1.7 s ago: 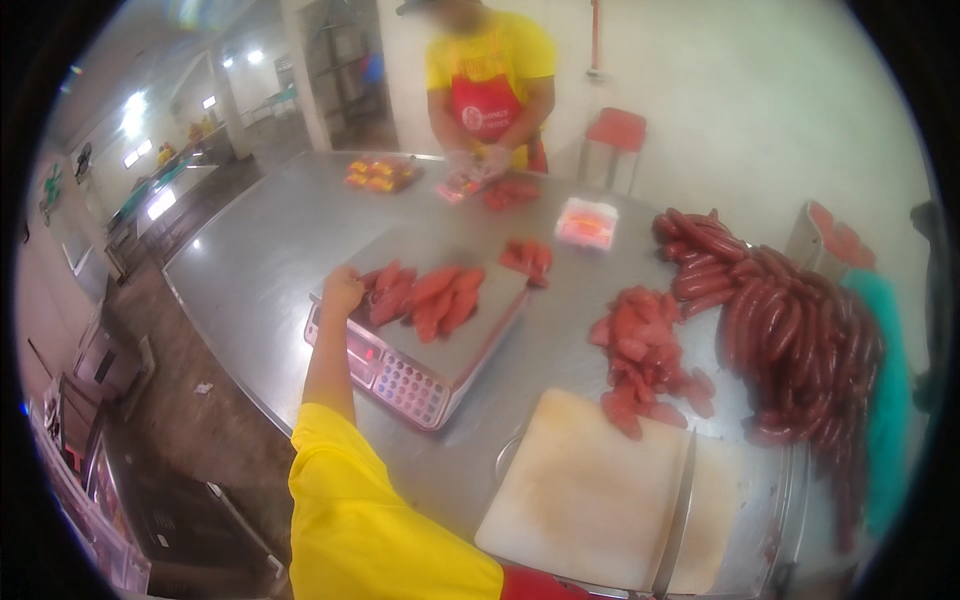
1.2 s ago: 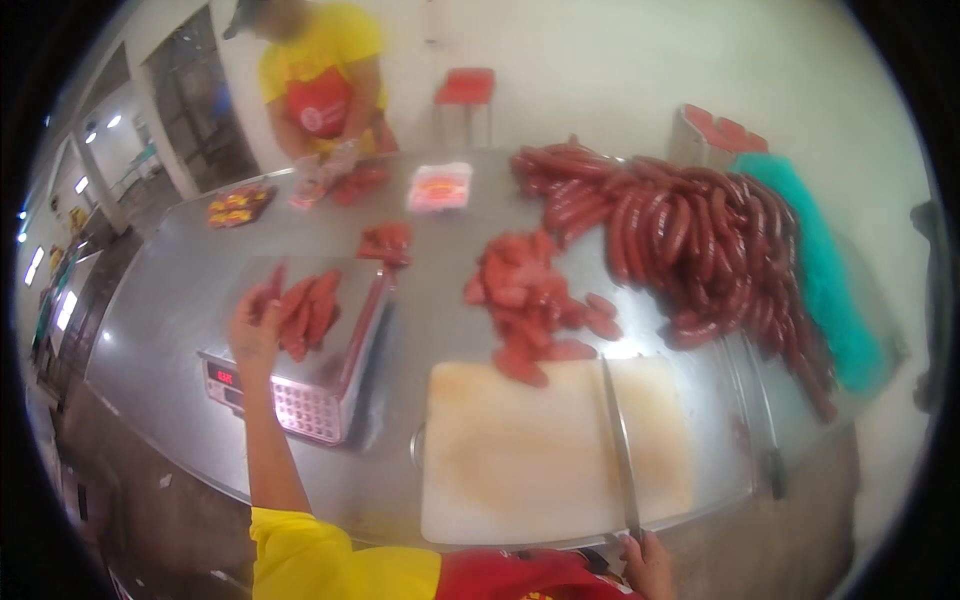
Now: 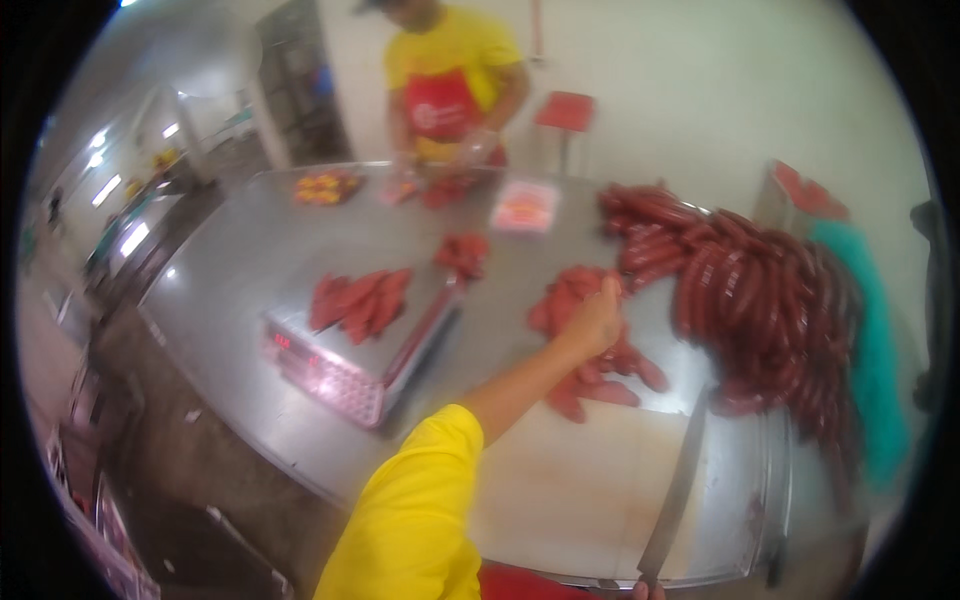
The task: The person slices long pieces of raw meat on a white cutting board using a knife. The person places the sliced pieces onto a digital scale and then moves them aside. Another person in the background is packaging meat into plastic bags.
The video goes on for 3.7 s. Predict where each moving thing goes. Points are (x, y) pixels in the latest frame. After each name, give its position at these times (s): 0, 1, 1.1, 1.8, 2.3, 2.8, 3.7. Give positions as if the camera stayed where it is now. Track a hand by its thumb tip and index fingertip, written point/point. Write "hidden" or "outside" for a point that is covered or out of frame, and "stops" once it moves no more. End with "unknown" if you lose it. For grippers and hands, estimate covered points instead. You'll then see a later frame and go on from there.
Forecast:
long kitchen knife: (677, 502) (625, 459) (628, 456) (617, 452) (639, 473) (669, 483) (634, 496)
left hand: (608, 314)/(607, 290) (424, 293)/(412, 284) (450, 312)/(436, 299) (434, 380)/(427, 366) (487, 370)/(482, 353) (483, 427)/(480, 412) (376, 382)/(342, 361)
right hand: (644, 582)/(633, 582) (608, 555)/(602, 555) (608, 559)/(600, 560) (604, 546)/(606, 540) (619, 538)/(610, 540) (647, 557)/(649, 549) (633, 573)/(630, 566)

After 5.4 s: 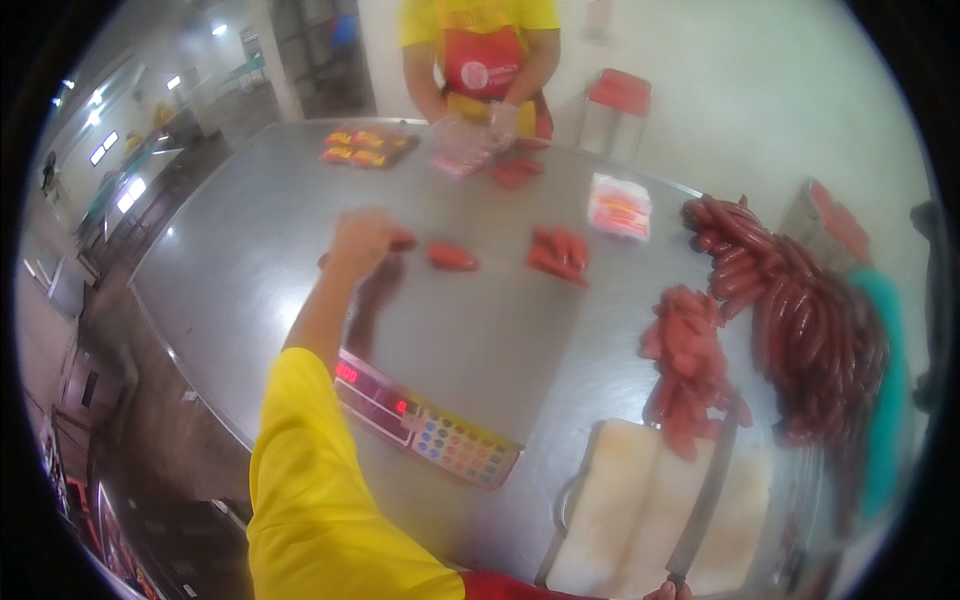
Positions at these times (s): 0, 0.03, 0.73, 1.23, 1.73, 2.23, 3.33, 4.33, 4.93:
long kitchen knife: (705, 502) (703, 504) (702, 515) (729, 522) (764, 521) (768, 514) (746, 539) (740, 578) (765, 518)
handful of sausage slices: hidden hidden hidden (656, 391) (695, 353) (720, 366) (443, 319) (428, 325) (428, 325)
left hand: (405, 237)/(399, 219) (414, 238)/(408, 218) (384, 222)/(380, 208) (654, 391)/(642, 368) (686, 348)/(677, 324) (719, 393)/(704, 337) (481, 304)/(459, 259) (717, 433)/(709, 398) (699, 383)/(698, 343)
right hand: (670, 582)/(656, 586) (670, 581)/(656, 586) (664, 591)/(660, 586) (691, 598)/(687, 592) (746, 579)/(738, 579) (751, 573)/(745, 572) outside outside (725, 589)/(711, 596)

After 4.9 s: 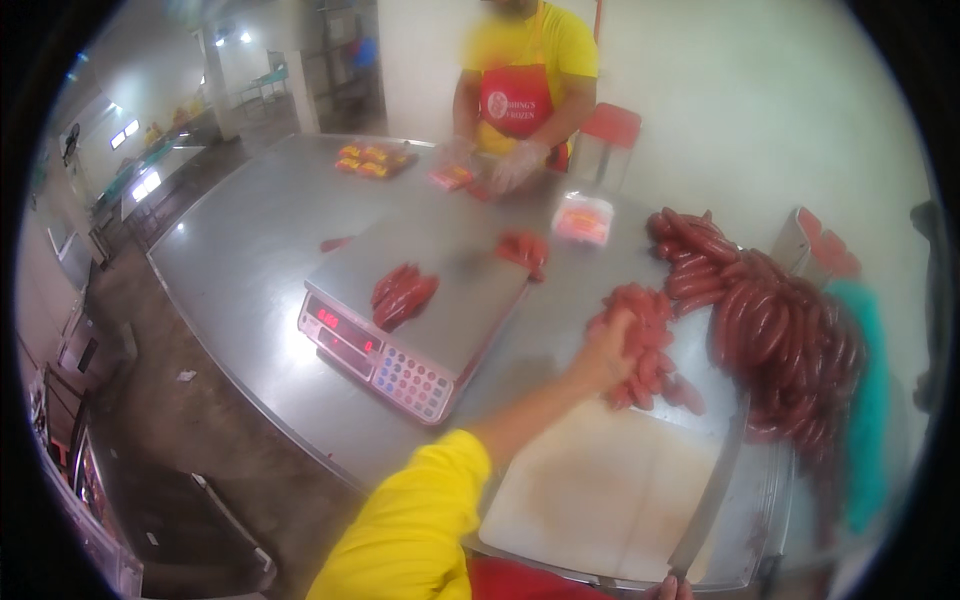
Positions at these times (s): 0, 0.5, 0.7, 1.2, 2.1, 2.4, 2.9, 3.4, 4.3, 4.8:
long kitchen knife: (713, 502) (685, 494) (723, 524) (754, 542) (677, 477) (699, 520) (700, 536) (673, 462) (701, 480) (723, 521)
small handful of sausage slices: (627, 333) (451, 297) stops
left hand: (631, 362)/(630, 326) (528, 290)/(516, 263) (666, 353)/(665, 340) (685, 415)/(682, 401) (451, 245)/(446, 240) (607, 330)/(608, 320) (641, 389)/(643, 378) (436, 277)/(439, 259) (606, 459)/(597, 436) (622, 449)/(610, 419)
right hand: (672, 578)/(656, 586) (664, 577)/(661, 567) (690, 592)/(689, 581) outside (659, 561)/(651, 561) (651, 596)/(641, 599) outside (654, 550)/(643, 558) (693, 560)/(687, 555) (702, 588)/(701, 574)

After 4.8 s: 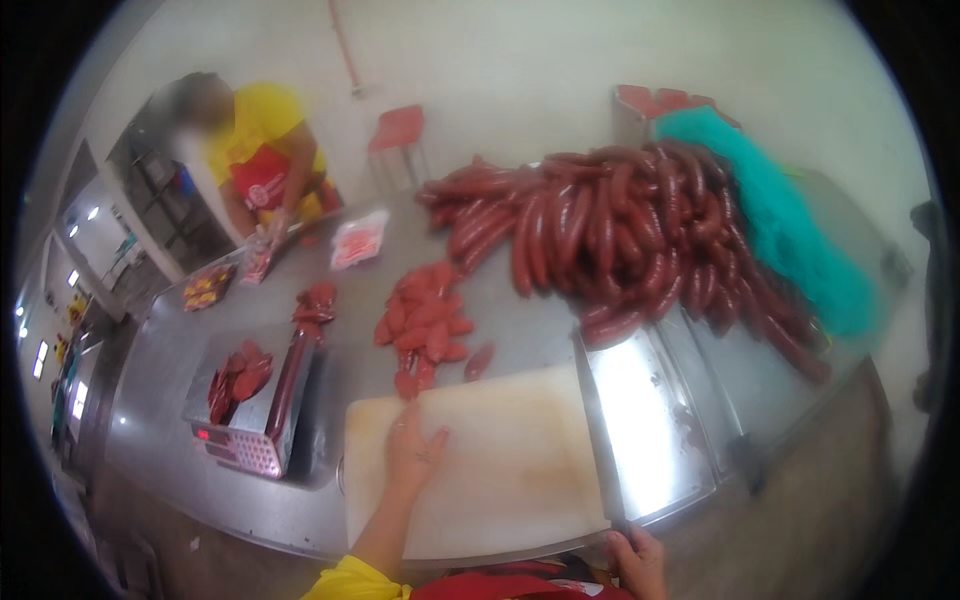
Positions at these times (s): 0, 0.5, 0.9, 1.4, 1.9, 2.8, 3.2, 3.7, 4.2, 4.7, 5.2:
long kitchen knife: (603, 450) (578, 468) (612, 479) (667, 402) (664, 350) (579, 420) (579, 454) (615, 498) (592, 511) (571, 509) (520, 491)
long red sausage: (521, 255) (521, 255) (521, 255) (524, 248) (483, 265) (451, 477) (469, 485) (469, 478) (464, 479) (454, 482) (449, 483)
left hand: (446, 428)/(419, 407) (429, 374)/(421, 367) (490, 313)/(487, 310) (528, 261)/(516, 266) (497, 292)/(476, 275) (526, 476)/(503, 453) (532, 502)/(517, 482) (529, 495)/(524, 490) (522, 502)/(514, 493) (507, 503)/(500, 494) (492, 501)/(485, 494)
right hand: (619, 532)/(615, 515) (566, 562)/(559, 560) (572, 572)/(577, 562) (666, 507)/(658, 514) (685, 442)/(679, 453) (601, 522)/(604, 514) (632, 523)/(646, 513) (687, 511)/(710, 501) (681, 543)/(700, 534) (648, 548)/(670, 538) (603, 533)/(629, 527)

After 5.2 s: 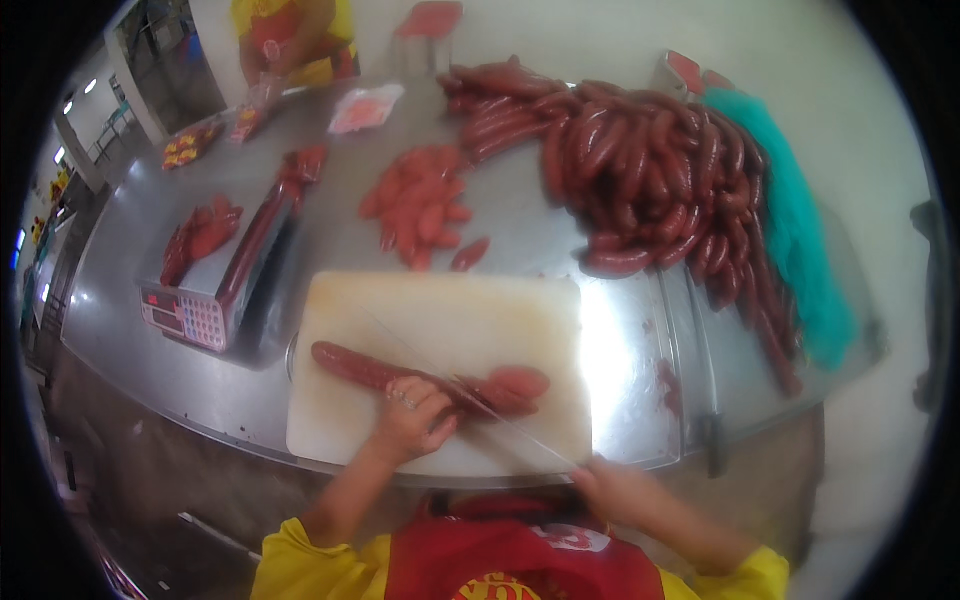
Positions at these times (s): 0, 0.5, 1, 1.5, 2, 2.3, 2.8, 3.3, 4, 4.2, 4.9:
long kitchen knife: (487, 409) (451, 383) (425, 371) (417, 374) (451, 417) (451, 422) (406, 384) (377, 359) (366, 367) (420, 426) (497, 450)
long red sausage: (417, 384) (417, 383) (415, 378) (411, 377) (410, 377) (408, 373) (405, 369) (404, 369) (401, 368) (400, 368) (443, 374)
left hand: (455, 415)/(451, 405) (441, 410)/(436, 398) (428, 406)/(425, 393) (417, 404)/(410, 393) (402, 400)/(394, 390) (387, 395)/(377, 380) (371, 388)/(363, 376) (357, 377)/(348, 366) (339, 374)/(331, 363) (340, 376)/(331, 364) (350, 321)/(349, 314)
right hand: (568, 477)/(593, 476) (519, 446)/(543, 447) (492, 439)/(517, 439) (477, 435)/(503, 439) (498, 465)/(531, 467) (521, 487)/(552, 484) (465, 451)/(497, 453) (429, 423)/(460, 429) (424, 428)/(456, 432) (486, 496)/(525, 498) (587, 503)/(592, 522)

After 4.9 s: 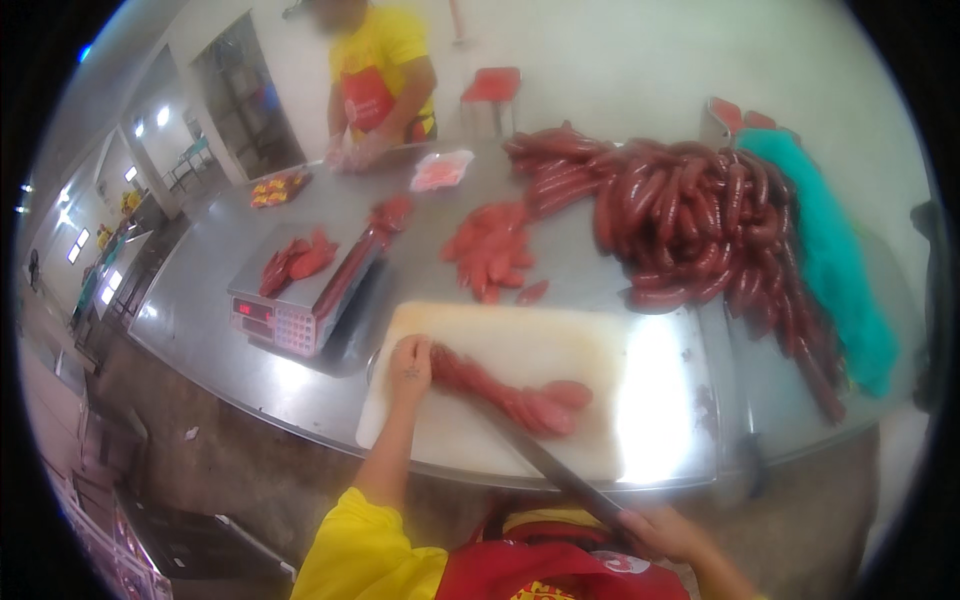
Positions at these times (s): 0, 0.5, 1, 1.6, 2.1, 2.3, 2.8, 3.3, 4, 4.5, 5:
long kitchen knife: (543, 457) (659, 448) (663, 417) (659, 396) (709, 433) (712, 443) (729, 356) (571, 404) (520, 399) (514, 405) (515, 411)
long red sausage: (502, 393) (524, 389) (499, 292) (500, 279) stops
long red sausage: (605, 217) (605, 217) (605, 217) (605, 217) (605, 217) (603, 223) (592, 177) (495, 409) (488, 407) stops
left hand: (426, 343)/(425, 339) (571, 434)/(504, 377) (524, 313)/(479, 274) (573, 358)/(587, 341) (594, 207)/(583, 205) (614, 218)/(600, 219) (595, 215)/(578, 207) (523, 432)/(515, 404) (527, 433)/(527, 424) (528, 434)/(525, 423) (521, 436)/(517, 424)
right hand: (621, 509)/(625, 535) (691, 510)/(677, 537) (683, 476)/(669, 500) (667, 472)/(656, 488) (679, 516)/(662, 531) (679, 525)/(657, 543) (710, 448)/(693, 457) (648, 445)/(649, 458) (601, 439)/(617, 441) (587, 444)/(607, 450) (579, 448)/(598, 454)

